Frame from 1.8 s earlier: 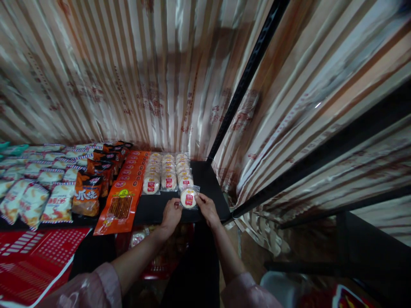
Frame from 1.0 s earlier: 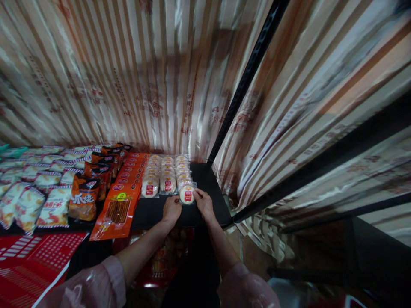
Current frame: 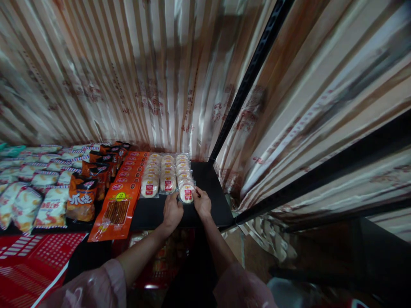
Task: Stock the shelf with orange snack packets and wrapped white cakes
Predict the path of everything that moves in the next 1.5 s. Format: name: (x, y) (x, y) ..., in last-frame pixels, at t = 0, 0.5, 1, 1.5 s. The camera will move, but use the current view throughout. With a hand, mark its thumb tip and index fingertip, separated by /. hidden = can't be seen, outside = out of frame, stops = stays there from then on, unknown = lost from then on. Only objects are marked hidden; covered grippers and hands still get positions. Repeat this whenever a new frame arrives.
left hand: (178, 204)/(180, 195) (186, 215)/(189, 199) stops

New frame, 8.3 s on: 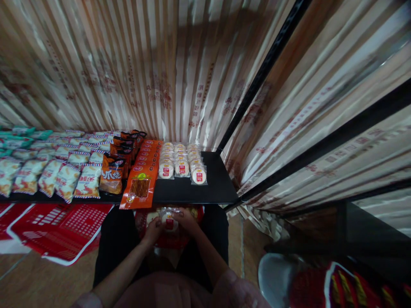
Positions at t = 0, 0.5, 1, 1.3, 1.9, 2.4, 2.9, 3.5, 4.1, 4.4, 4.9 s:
wrapped white cake with red label: (170, 222) (173, 217) (176, 215) (177, 211) (180, 197) (181, 194) (182, 188) (183, 181) (184, 177) stops
left hand: (167, 222)/(165, 224) (171, 219)/(169, 219) (172, 218)/(171, 217) (174, 213)/(173, 211) (176, 200)/(174, 198) (174, 196)/(174, 195) (176, 190)/(176, 191) (176, 183)/(177, 183) (177, 179)/(178, 178) stops
right hand: (173, 215)/(172, 215) (178, 218)/(176, 218) (181, 216)/(179, 216) (182, 213)/(180, 211) (187, 200)/(190, 199) (188, 196)/(189, 196) (190, 192)/(189, 190) (189, 188)/(187, 184) (186, 187)/(187, 178) stops

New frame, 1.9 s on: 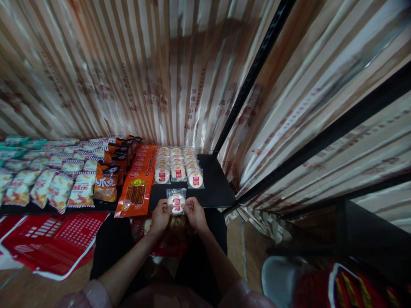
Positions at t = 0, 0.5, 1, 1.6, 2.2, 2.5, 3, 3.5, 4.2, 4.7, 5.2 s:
wrapped white cake with red label: (176, 203) (177, 199) (178, 193) (179, 186) (180, 182) stops
left hand: (172, 205)/(170, 204) (170, 202)/(170, 201) (172, 195)/(172, 196) (172, 188)/(173, 188) (173, 183)/(174, 183) (174, 182)/(175, 182) (174, 182)/(175, 181) (175, 185)/(174, 178) (177, 189)/(180, 185) (177, 192)/(182, 189) (177, 199)/(183, 195)
right hand: (183, 205)/(186, 204) (184, 201)/(185, 201) (186, 196)/(185, 194) (185, 193)/(183, 188) (182, 191)/(183, 182) (183, 190)/(184, 181) (182, 191)/(183, 181) (182, 190)/(184, 180) (180, 190)/(183, 181) (182, 192)/(181, 182) (183, 195)/(179, 187)

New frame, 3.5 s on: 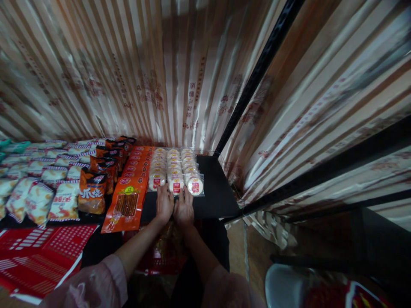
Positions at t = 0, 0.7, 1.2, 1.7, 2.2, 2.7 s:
left hand: (171, 193)/(170, 185) (173, 198)/(176, 192) (173, 202)/(178, 198) (173, 211)/(179, 205) (169, 228)/(174, 226) (156, 244)/(163, 237)
right hand: (178, 199)/(180, 187) (177, 198)/(180, 188) (178, 201)/(178, 190) (179, 206)/(175, 196) (171, 223)/(164, 216) (161, 241)/(154, 233)

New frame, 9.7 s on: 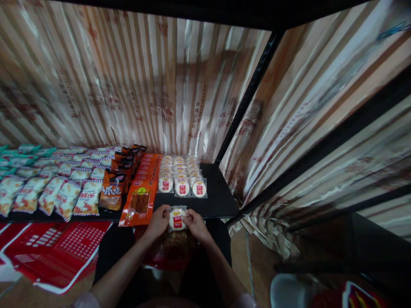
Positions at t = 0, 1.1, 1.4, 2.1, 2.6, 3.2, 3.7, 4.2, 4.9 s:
wrapped white cake with red label: (177, 220) (179, 205) (175, 203) (168, 195) (167, 192) (166, 189) stops
left hand: (167, 213)/(172, 210) (170, 198)/(170, 195) (167, 199)/(167, 194) (160, 194)/(160, 188) (160, 194)/(161, 187) (164, 206)/(166, 192) (167, 208)/(169, 194) stops
right hand: (181, 216)/(184, 217) (182, 202)/(184, 204) (178, 200)/(179, 202) (173, 194)/(174, 198) (172, 191)/(171, 193) (171, 191)/(174, 184) (170, 195)/(172, 185) (170, 197)/(169, 189) (170, 198)/(169, 189)

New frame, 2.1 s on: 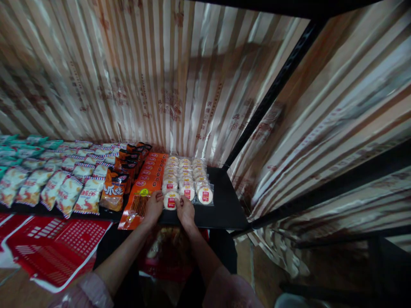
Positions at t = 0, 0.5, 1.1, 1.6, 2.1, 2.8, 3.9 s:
wrapped white cake with red label: (171, 201) (170, 198) (169, 194) stops
left hand: (163, 199)/(163, 192) (162, 199)/(164, 191) (166, 211)/(169, 196) (169, 214)/(172, 199) (169, 213)/(170, 201) (169, 214)/(172, 203) (170, 243)/(175, 234)
right hand: (177, 199)/(177, 203) (176, 196)/(175, 198) (175, 196)/(178, 189) (174, 200)/(176, 189) (173, 202)/(173, 193) (173, 203)/(172, 194) (172, 235)/(165, 228)

